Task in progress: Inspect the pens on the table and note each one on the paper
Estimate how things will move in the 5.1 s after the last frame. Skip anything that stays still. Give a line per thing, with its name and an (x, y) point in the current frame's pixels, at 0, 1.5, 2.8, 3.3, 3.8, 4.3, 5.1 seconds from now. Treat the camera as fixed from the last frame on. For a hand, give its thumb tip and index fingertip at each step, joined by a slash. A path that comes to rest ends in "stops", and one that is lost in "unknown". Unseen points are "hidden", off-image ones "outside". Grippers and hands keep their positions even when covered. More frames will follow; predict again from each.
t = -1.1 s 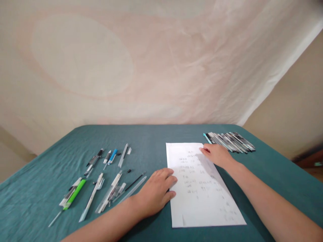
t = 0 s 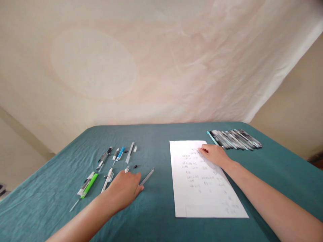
clear pen barrel: (143, 182) (154, 149) (162, 154) (162, 148) (154, 144) (165, 157) (166, 159)
thin black ink refill: hidden (154, 180) (176, 158) hidden hidden hidden hidden
small black pen end cap: (135, 167) (135, 167) (135, 167) (135, 167) (160, 164) (189, 160) (184, 164)
left hand: (143, 186)/(139, 185) (156, 147)/(155, 151) (166, 155)/(167, 157) (167, 150)/(170, 150) (159, 145)/(161, 146) (174, 160)/(174, 159) (177, 162)/(176, 160)
right hand: (201, 149)/(205, 154) (160, 177)/(161, 179) (183, 162)/(178, 159) unknown

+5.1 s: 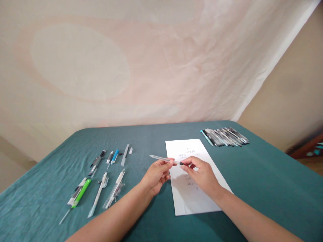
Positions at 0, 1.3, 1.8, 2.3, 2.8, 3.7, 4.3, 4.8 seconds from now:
left hand: (174, 162)/(174, 160) (176, 163)/(175, 163) (175, 163)/(175, 163) (171, 158)/(172, 163) (171, 158)/(171, 158) (172, 160)/(171, 159) (167, 156)/(170, 160) (168, 156)/(170, 159)
right hand: (183, 166)/(182, 165) (183, 167)/(182, 169) (182, 168)/(182, 169) (183, 168)/(183, 169) (184, 167)/(183, 168) (184, 165)/(186, 174) (184, 168)/(183, 170) (184, 167)/(186, 175)

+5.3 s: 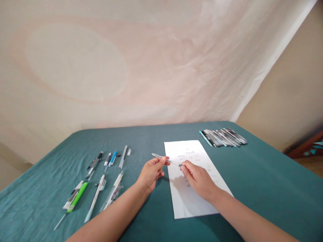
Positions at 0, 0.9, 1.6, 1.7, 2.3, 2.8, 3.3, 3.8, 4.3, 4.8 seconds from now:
clear pen barrel: (166, 159) (166, 159) (191, 172) (198, 162) (191, 142) (190, 149) stops
small black pen end cap: (180, 165) (181, 165) (204, 185) (212, 170) (201, 138) (200, 147) stops
left hand: (167, 158)/(169, 159) (165, 156)/(167, 157) (180, 172)/(182, 175) (175, 176)/(180, 170) (183, 189)/(187, 186) (186, 190)/(188, 191) stops
right hand: (183, 169)/(184, 174) (184, 168)/(187, 176) (185, 170)/(176, 160) (191, 160)/(184, 153) (184, 145)/(183, 146) (181, 151)/(182, 152) stops

